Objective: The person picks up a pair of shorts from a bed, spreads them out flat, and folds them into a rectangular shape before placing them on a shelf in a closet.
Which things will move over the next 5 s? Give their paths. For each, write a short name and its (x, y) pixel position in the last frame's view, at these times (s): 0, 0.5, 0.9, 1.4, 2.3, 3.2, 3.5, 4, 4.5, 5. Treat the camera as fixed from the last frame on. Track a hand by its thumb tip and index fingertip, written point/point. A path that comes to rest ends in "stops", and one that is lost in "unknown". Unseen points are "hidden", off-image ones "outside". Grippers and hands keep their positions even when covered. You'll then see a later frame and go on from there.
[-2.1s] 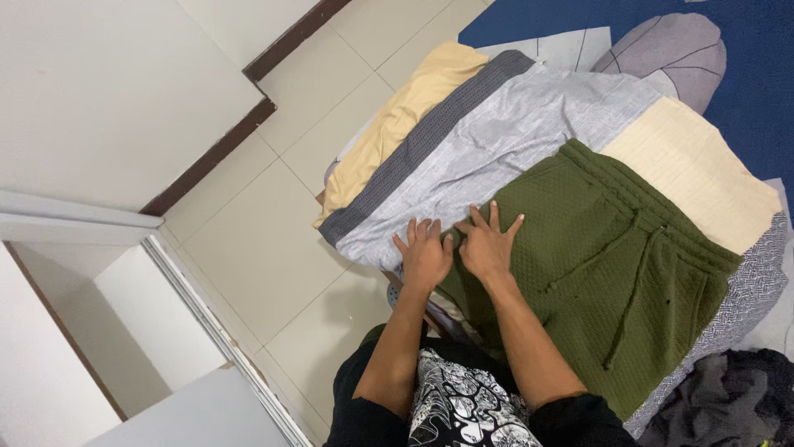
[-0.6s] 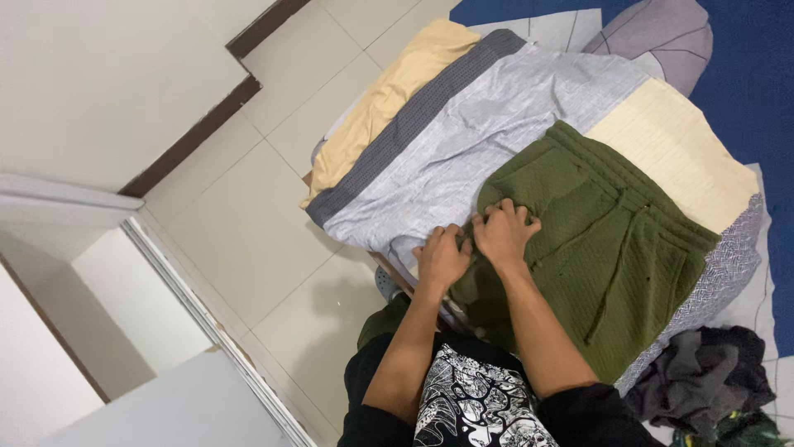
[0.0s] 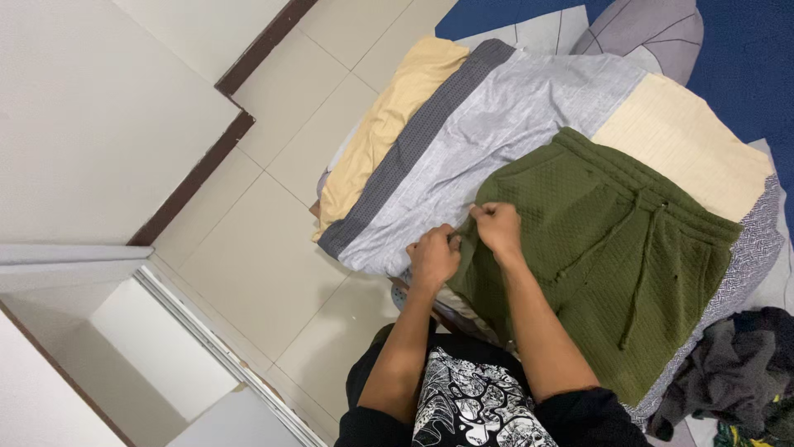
left hand: (457, 241)/(454, 237) (461, 238)/(446, 229) (441, 246)/(427, 234) (421, 237)/(416, 228) (498, 292)/(494, 269) (548, 337)/(546, 314) (570, 340)/(561, 315) (607, 360)/(609, 326) (642, 367)/(656, 333) (652, 369)/(665, 337)
right hand: (474, 208)/(480, 220) (474, 198)/(475, 207) (467, 196)/(472, 208) (461, 198)/(471, 207) (523, 272)/(529, 249) (566, 314)/(570, 287) (590, 331)/(594, 303) (630, 349)/(638, 324) (666, 338)/(675, 321) (666, 318)/(682, 308)

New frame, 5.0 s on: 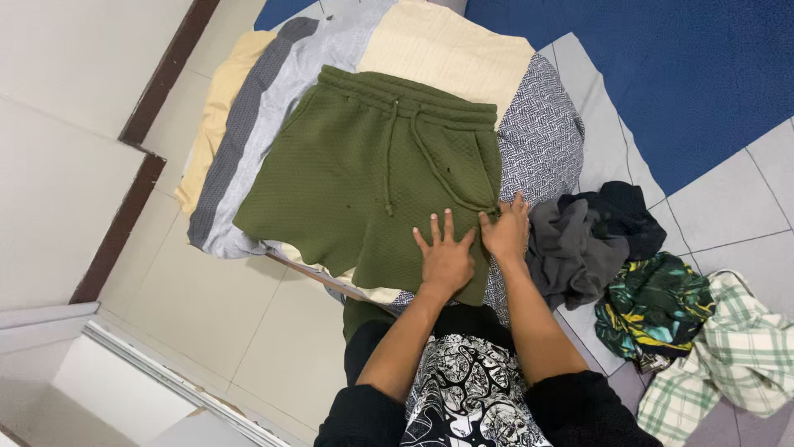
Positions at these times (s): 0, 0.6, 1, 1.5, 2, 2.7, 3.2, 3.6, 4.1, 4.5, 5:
olive green shorts: (382, 184) (378, 180) (371, 180) (359, 179) (332, 167) (314, 157) (323, 157) (333, 159) (328, 160) (322, 157) (320, 159)
left hand: (467, 262)/(472, 229) (477, 248)/(460, 216) (443, 266)/(439, 250) (389, 252)/(382, 248) (318, 237)/(318, 234) (250, 207)/(248, 204) (249, 207)/(245, 203) (253, 191)/(253, 191) (254, 203)/(247, 185) (298, 211)/(291, 187) (350, 239)/(336, 215)
right hand: (481, 215)/(499, 202) (460, 212)/(477, 211) (468, 186)/(505, 167) (441, 168)/(448, 158) (357, 145)/(372, 157) (283, 125)/(291, 127) (267, 133)/(278, 131) (287, 163)/(290, 143) (299, 165)/(311, 149) (333, 191)/(332, 174) (372, 230)/(370, 202)

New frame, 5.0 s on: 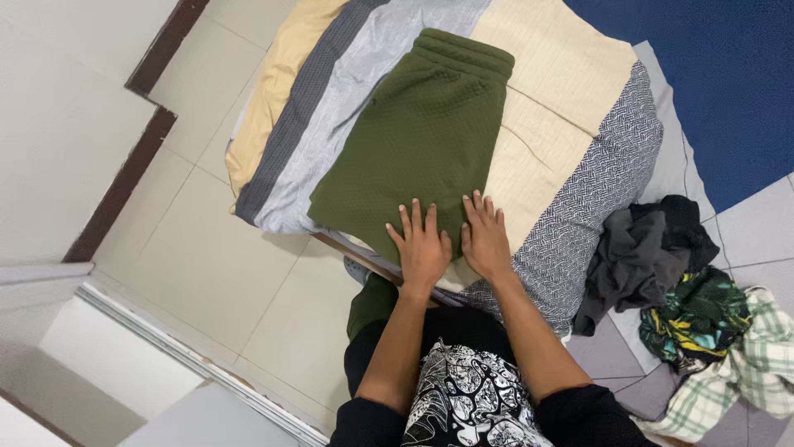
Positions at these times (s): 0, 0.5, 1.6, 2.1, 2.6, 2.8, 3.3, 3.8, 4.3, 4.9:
olive green shorts: (419, 147) (416, 152) (413, 163) (409, 150) (406, 141) (409, 140) (407, 140) (404, 139) (411, 145) (410, 144)
left hand: (443, 233)/(430, 206) (471, 250)/(452, 231) (446, 246)/(440, 238) (412, 229)/(410, 222) (403, 214)/(386, 206) (393, 217)/(374, 208) (383, 225)/(378, 224) (380, 232)/(380, 223) (365, 207)/(366, 197) (351, 172)/(365, 147)
right hand: (466, 225)/(467, 197) (480, 239)/(464, 218) (464, 220)/(451, 209) (438, 206)/(442, 193) (418, 197)/(434, 177) (417, 195)/(432, 173) (417, 200)/(421, 194) (431, 216)/(420, 188) (417, 232)/(417, 197) (422, 230)/(420, 196)

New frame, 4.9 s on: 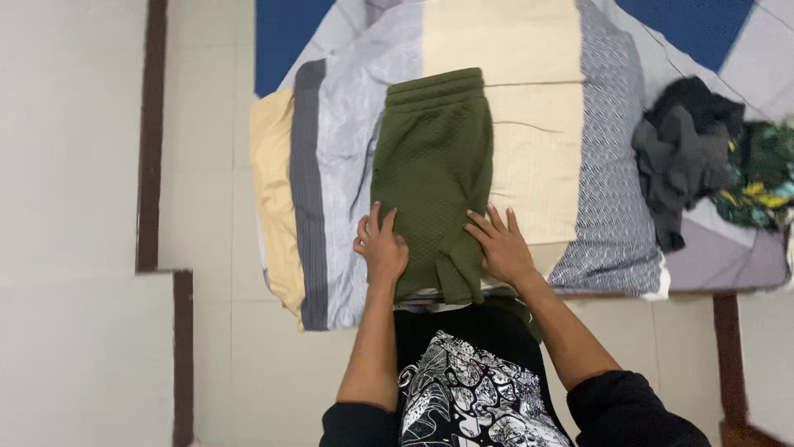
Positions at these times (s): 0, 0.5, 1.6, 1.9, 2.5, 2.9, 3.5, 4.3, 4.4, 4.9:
olive green shorts: (432, 186) (430, 187) (436, 169) (437, 154) (434, 150) (430, 149) (431, 148) (434, 134) (434, 130) (435, 127)
left hand: (396, 242)/(395, 213) (360, 237)/(387, 207) (370, 200)/(378, 183) (383, 183)/(374, 188) (382, 173)/(377, 165) (377, 161)/(380, 158) (383, 163)/(378, 150) (379, 114)/(379, 112) (378, 104)/(380, 103) (382, 91)/(372, 94)
right hand: (487, 252)/(467, 225) (485, 253)/(467, 225) (479, 224)/(491, 217) (482, 179)/(488, 199) (466, 171)/(495, 156) (479, 156)/(476, 152) (451, 161)/(485, 151) (481, 98)/(497, 73) (482, 84)/(496, 65) (470, 87)/(496, 88)

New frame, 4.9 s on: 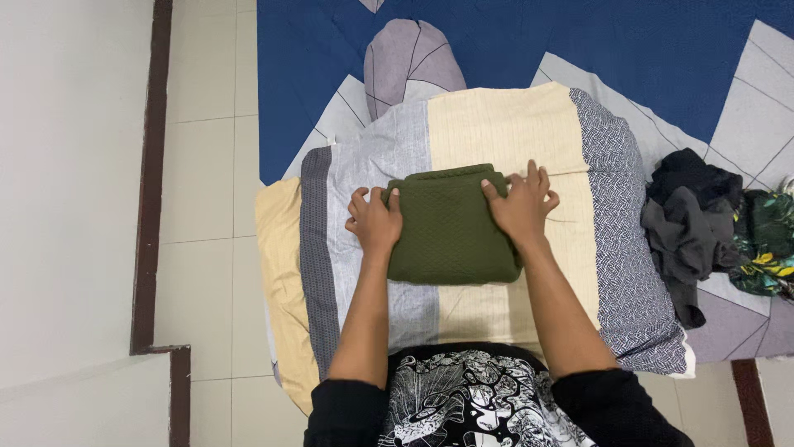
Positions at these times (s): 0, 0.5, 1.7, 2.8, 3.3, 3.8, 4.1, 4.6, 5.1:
left hand: (396, 194)/(385, 195) (403, 197)/(396, 202) (438, 210)/(437, 187) (444, 246)/(439, 220) (445, 254)/(440, 228) (443, 254)/(434, 227) (440, 255)/(431, 228) (427, 256)/(408, 229) (418, 231)/(397, 204)
right hand: (484, 189)/(508, 185) (442, 235)/(442, 214) (448, 214)/(453, 188) (461, 227)/(469, 200) (451, 247)/(448, 224) (452, 245)/(457, 217) (451, 244)/(458, 216) (452, 240)/(467, 208) (450, 237)/(441, 208)

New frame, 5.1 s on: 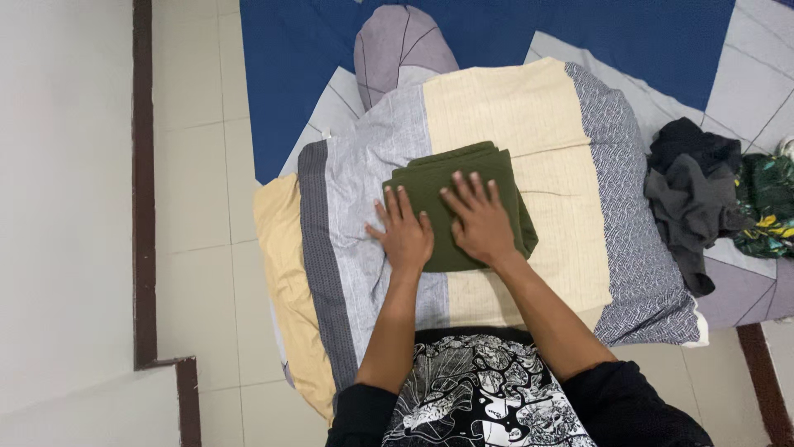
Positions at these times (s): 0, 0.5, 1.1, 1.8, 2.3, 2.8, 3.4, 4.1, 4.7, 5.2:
olive green shorts: (459, 207) (459, 205) (456, 208) (461, 219) (459, 220) (459, 224) (465, 208) (492, 218) (489, 241) (489, 246)
left hand: (422, 213)/(398, 188) (439, 200)/(428, 173) (439, 200)/(426, 152) (438, 220)/(423, 182) (442, 219)/(421, 170) (440, 217)/(437, 156) (447, 194)/(447, 167) (472, 257)/(475, 232) (470, 309)/(470, 286) (478, 294)/(464, 292)
right hand: (455, 217)/(444, 188) (457, 193)/(464, 165) (473, 186)/(469, 149) (472, 211)/(478, 177) (473, 203)/(491, 149) (481, 208)/(473, 187) (500, 199)/(493, 167) (530, 261)/(526, 230) (525, 305)/(521, 281) (512, 283)/(517, 265)

